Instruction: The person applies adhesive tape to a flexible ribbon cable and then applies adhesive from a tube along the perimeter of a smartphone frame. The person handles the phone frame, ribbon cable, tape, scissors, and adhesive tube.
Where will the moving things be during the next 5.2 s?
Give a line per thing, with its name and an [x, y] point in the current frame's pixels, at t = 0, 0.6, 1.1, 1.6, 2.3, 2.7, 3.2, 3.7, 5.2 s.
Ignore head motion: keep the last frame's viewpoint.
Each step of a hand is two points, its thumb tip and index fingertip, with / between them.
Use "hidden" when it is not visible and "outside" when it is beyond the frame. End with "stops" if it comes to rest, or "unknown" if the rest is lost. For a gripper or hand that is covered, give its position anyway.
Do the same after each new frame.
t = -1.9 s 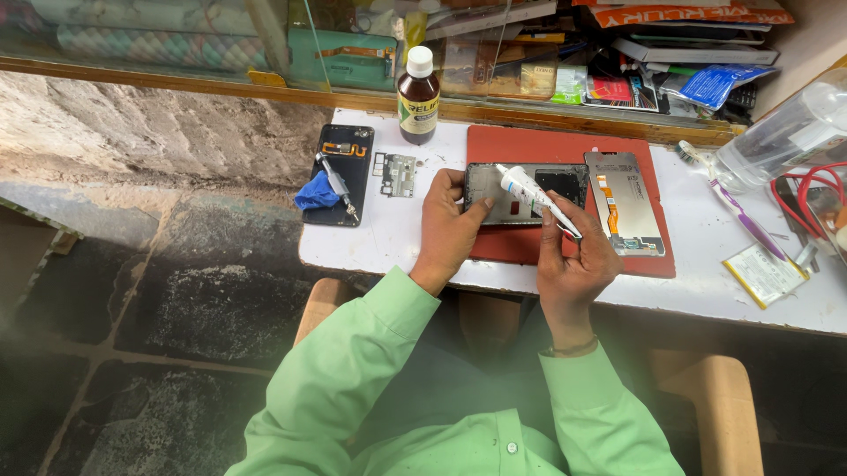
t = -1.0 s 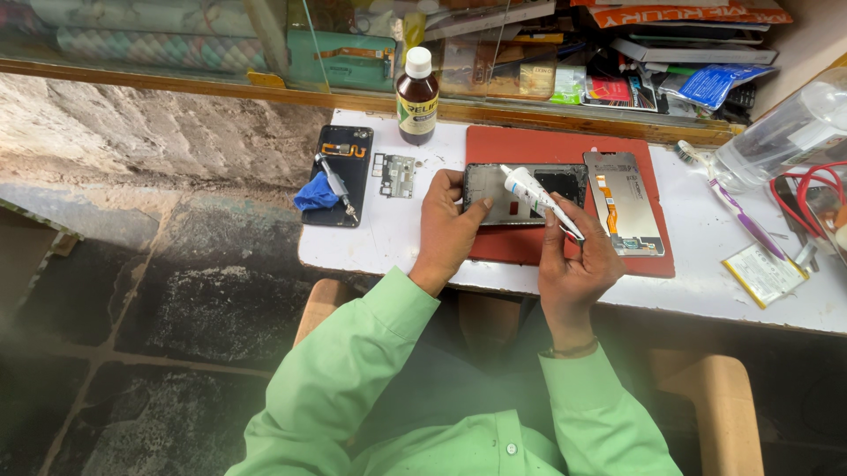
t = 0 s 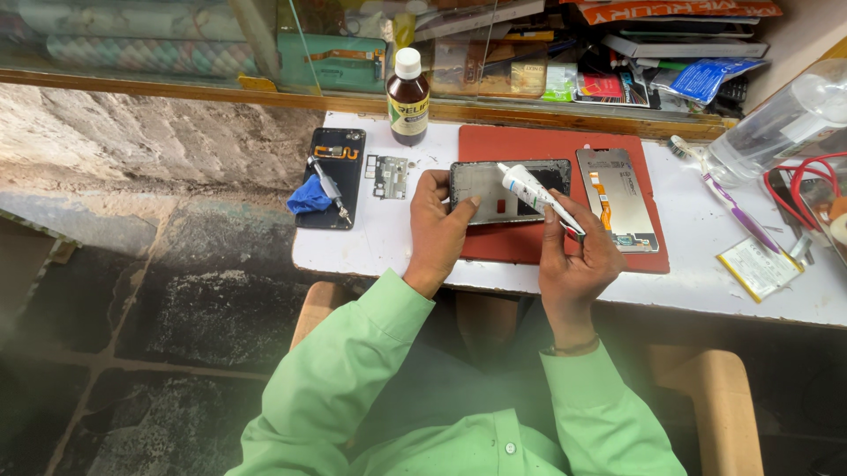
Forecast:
white adhesive tube: [540, 197] [539, 196] [544, 196] [547, 196] [552, 196] [557, 196] [560, 197] [567, 197] [577, 196]
right hand: [549, 211]/[558, 197] [546, 209]/[558, 196] [552, 209]/[563, 195] [555, 208]/[565, 196] [561, 210]/[572, 196] [565, 209]/[576, 196] [570, 209]/[582, 197] [576, 209]/[589, 198] [586, 208]/[601, 196]

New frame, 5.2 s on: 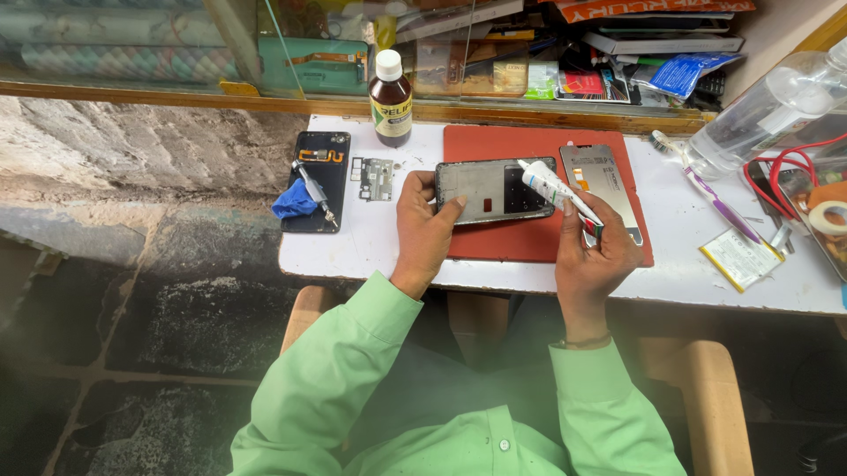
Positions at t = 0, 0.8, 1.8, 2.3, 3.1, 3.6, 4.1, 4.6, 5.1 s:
white adhesive tube: [559, 192] [569, 195] [585, 194] [577, 194] [583, 194] [590, 194] [590, 195] [595, 200] [592, 202]
right hand: [568, 204]/[582, 192] [577, 203]/[590, 192] [593, 202]/[605, 191] [586, 198]/[598, 188] [591, 200]/[604, 191] [599, 199]/[611, 190] [598, 201]/[610, 191] [603, 203]/[616, 196] [602, 206]/[613, 198]

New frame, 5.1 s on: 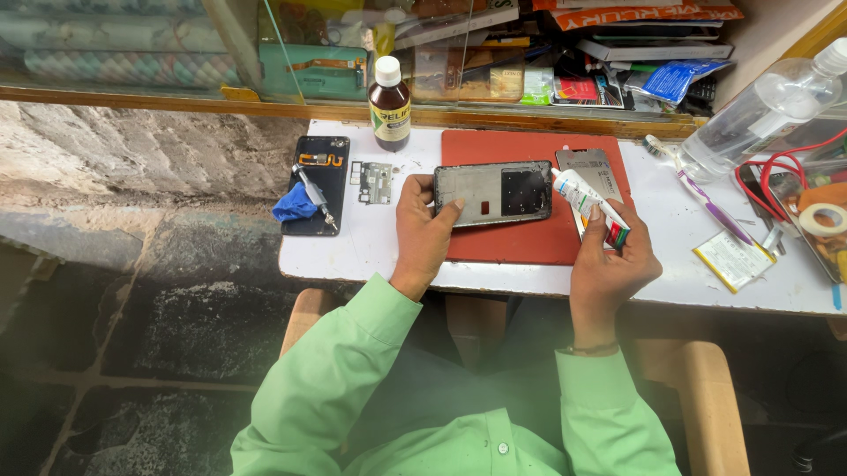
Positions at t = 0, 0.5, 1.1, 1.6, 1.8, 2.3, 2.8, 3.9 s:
smartphone frame: [492, 194] [494, 215] [513, 171] [511, 164] stops
white adhesive tube: [589, 205] [610, 219] [624, 187] [538, 142] [536, 141] [530, 142] [539, 140] [527, 143]
left hand: [461, 199]/[445, 183] [474, 204]/[462, 184] [502, 172]/[488, 142] [500, 169]/[481, 120] stops
right hand: [598, 210]/[610, 202] [623, 229]/[634, 221] [639, 200]/[656, 191] [548, 152]/[559, 138] [544, 153]/[555, 138] [539, 154]/[551, 139] [548, 151]/[559, 136] [536, 154]/[548, 139]

